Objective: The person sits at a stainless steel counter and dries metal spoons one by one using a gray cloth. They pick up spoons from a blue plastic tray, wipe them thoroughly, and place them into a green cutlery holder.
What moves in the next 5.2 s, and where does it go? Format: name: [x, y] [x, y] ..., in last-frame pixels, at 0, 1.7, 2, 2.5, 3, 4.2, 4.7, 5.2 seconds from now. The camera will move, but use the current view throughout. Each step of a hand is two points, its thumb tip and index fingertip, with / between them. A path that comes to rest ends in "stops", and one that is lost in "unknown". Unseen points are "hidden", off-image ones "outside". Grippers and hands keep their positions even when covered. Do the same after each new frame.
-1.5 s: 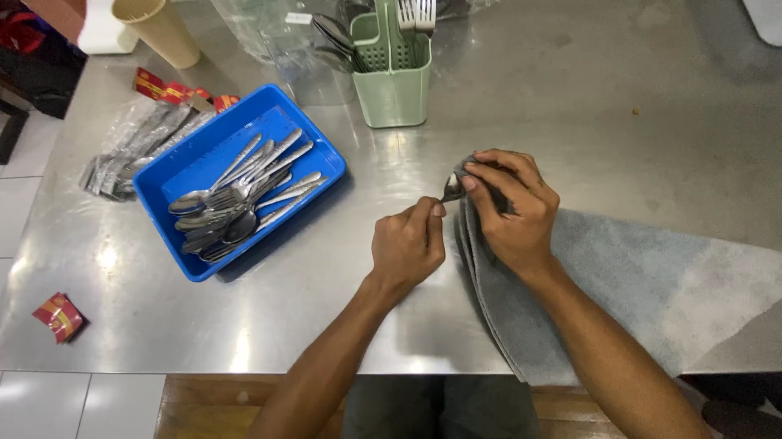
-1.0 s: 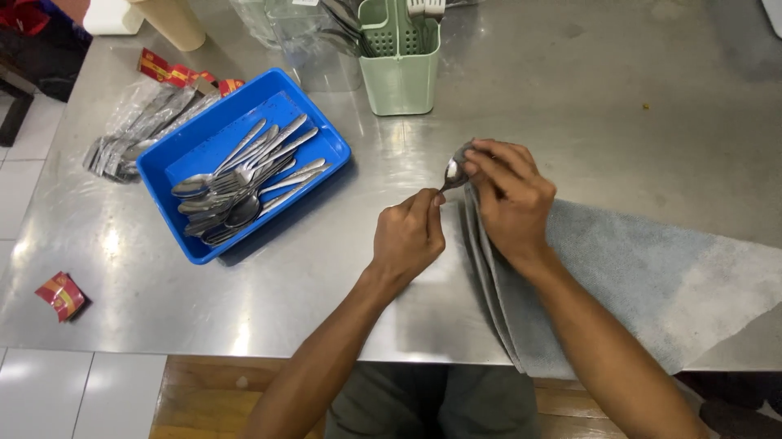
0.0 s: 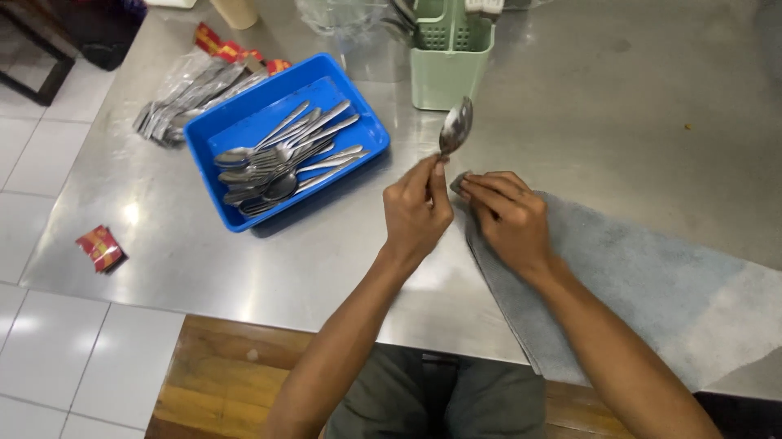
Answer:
metal spoon: [446, 149] [400, 10] [401, 12] [414, 13] hidden hidden hidden hidden
metal spoon: [260, 143] [260, 143] [260, 143] [260, 143] [260, 143] [266, 136] [265, 132] [357, 134]
gray cloth: [617, 290] [513, 257] stops
left hand: [435, 165]/[443, 158] [456, 178]/[453, 167] [459, 178]/[455, 169] [461, 177]/[456, 169] [456, 173]/[444, 140] [493, 191]/[488, 189] [487, 185]/[483, 181] [469, 178]/[464, 139]
right hand: [469, 188]/[460, 183] [395, 13]/outside [406, 15]/outside outside unknown

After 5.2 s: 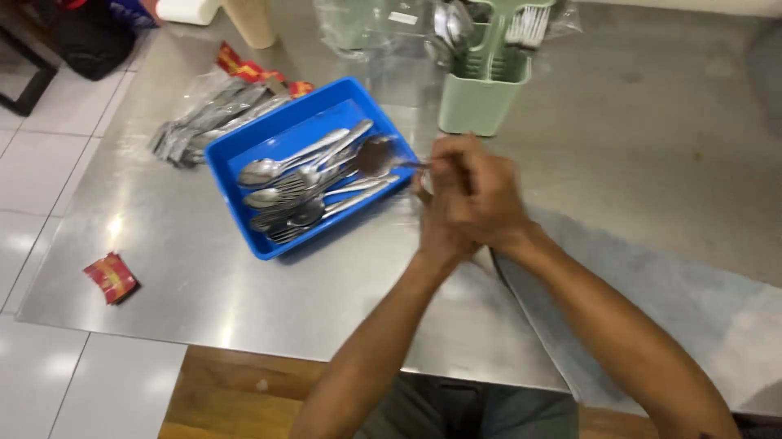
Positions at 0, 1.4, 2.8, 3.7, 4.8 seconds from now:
metal spoon: [406, 162] [504, 179] [477, 169] [490, 175] [499, 189]
left hand: [501, 203]/[495, 164] [536, 197]/[532, 186] [508, 181]/[498, 182] [513, 203]/[509, 194] [528, 220]/[516, 201]
right hand: [429, 158]/[428, 158] [519, 197]/[509, 193] [500, 206]/[511, 185] [528, 196]/[517, 192] [531, 186]/[532, 177]

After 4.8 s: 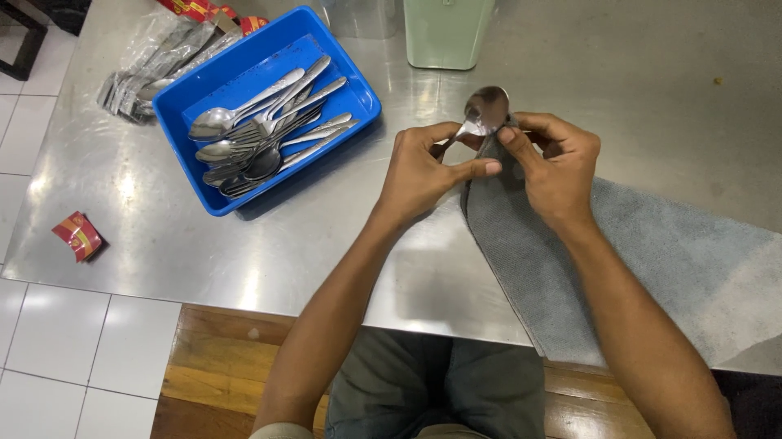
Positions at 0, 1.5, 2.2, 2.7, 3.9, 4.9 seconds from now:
metal spoon: [462, 130] [435, 112] [454, 118] [457, 111] [449, 118] [439, 116]
left hand: [496, 166]/[484, 144] [469, 133]/[471, 113] [479, 133]/[479, 128] [476, 133]/[475, 131] [472, 134]/[470, 129] [475, 139]/[467, 128]
right hand: [501, 125]/[504, 115] [467, 152]/[487, 114] [464, 150]/[479, 117] [466, 148]/[484, 125] [470, 144]/[473, 130] [459, 159]/[465, 131]

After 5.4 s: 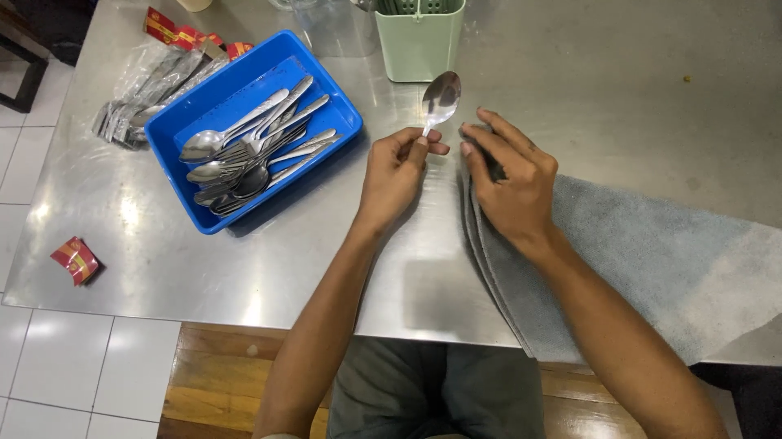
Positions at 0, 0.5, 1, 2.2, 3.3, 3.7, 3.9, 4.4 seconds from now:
metal spoon: [429, 123] [454, 138] [463, 145] [461, 149] [459, 146] stops
left hand: [425, 141]/[444, 137] [441, 155]/[457, 161] [452, 160]/[464, 179] [448, 164]/[461, 185] [449, 164]/[459, 186] [447, 163]/[459, 185] [445, 164]/[457, 185] [442, 164]/[452, 184]
right hand: [466, 141]/[465, 128] [494, 124]/[483, 123] [501, 124]/[482, 117] [477, 131]/[494, 115] [463, 145]/[464, 135] [465, 144]/[465, 136] [466, 144]/[466, 137] [462, 149]/[462, 141]

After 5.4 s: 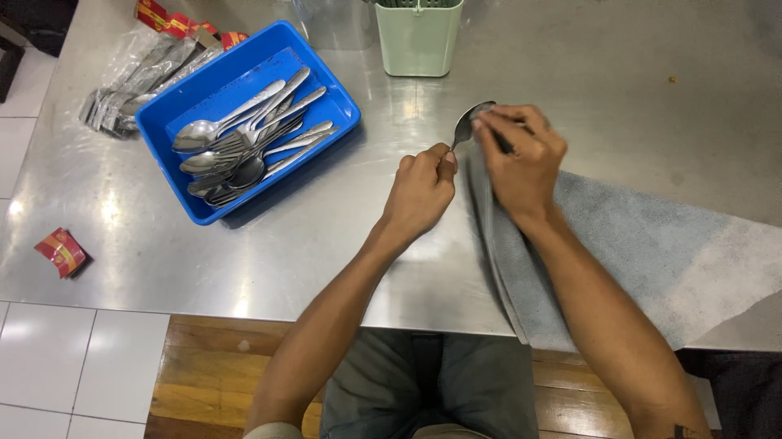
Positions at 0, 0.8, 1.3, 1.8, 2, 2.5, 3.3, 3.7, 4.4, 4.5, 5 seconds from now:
gray cloth: [617, 256] [615, 253] [616, 254] [618, 256] [620, 255] [622, 256] [626, 257] [630, 270] [620, 265] [619, 262] [636, 264]
left hand: [443, 157]/[453, 177] [440, 156]/[447, 174] [439, 156]/[446, 174] [440, 156]/[447, 172] [443, 157]/[450, 167] [437, 157]/[445, 155] [441, 157]/[445, 160] [440, 154]/[441, 153] [440, 160]/[447, 154] [442, 158]/[449, 153] [439, 161]/[444, 162]
right hand: [476, 119]/[481, 114] [458, 133]/[458, 128] [459, 133]/[462, 128] [464, 125]/[465, 120] [475, 120]/[478, 115] [475, 120]/[478, 119] [478, 119]/[482, 116] [457, 133]/[459, 129] [470, 134]/[475, 131] [463, 140]/[469, 137] [475, 124]/[477, 123]

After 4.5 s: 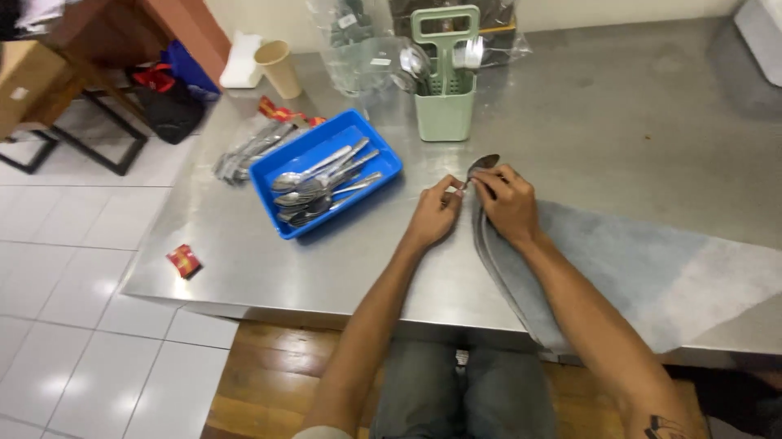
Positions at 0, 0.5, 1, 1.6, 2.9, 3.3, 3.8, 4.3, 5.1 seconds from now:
gray cloth: [605, 271] [614, 267] [609, 257] [593, 253] stops
left hand: [459, 195]/[464, 192] [457, 197]/[461, 199] [459, 200]/[461, 200] [459, 201]/[462, 205] stops
right hand: [474, 181]/[477, 178] [481, 169]/[482, 168] [485, 168]/[486, 166] [480, 173]/[479, 172] [481, 173]/[480, 171] [473, 180]/[472, 176] [480, 172]/[478, 168] stops

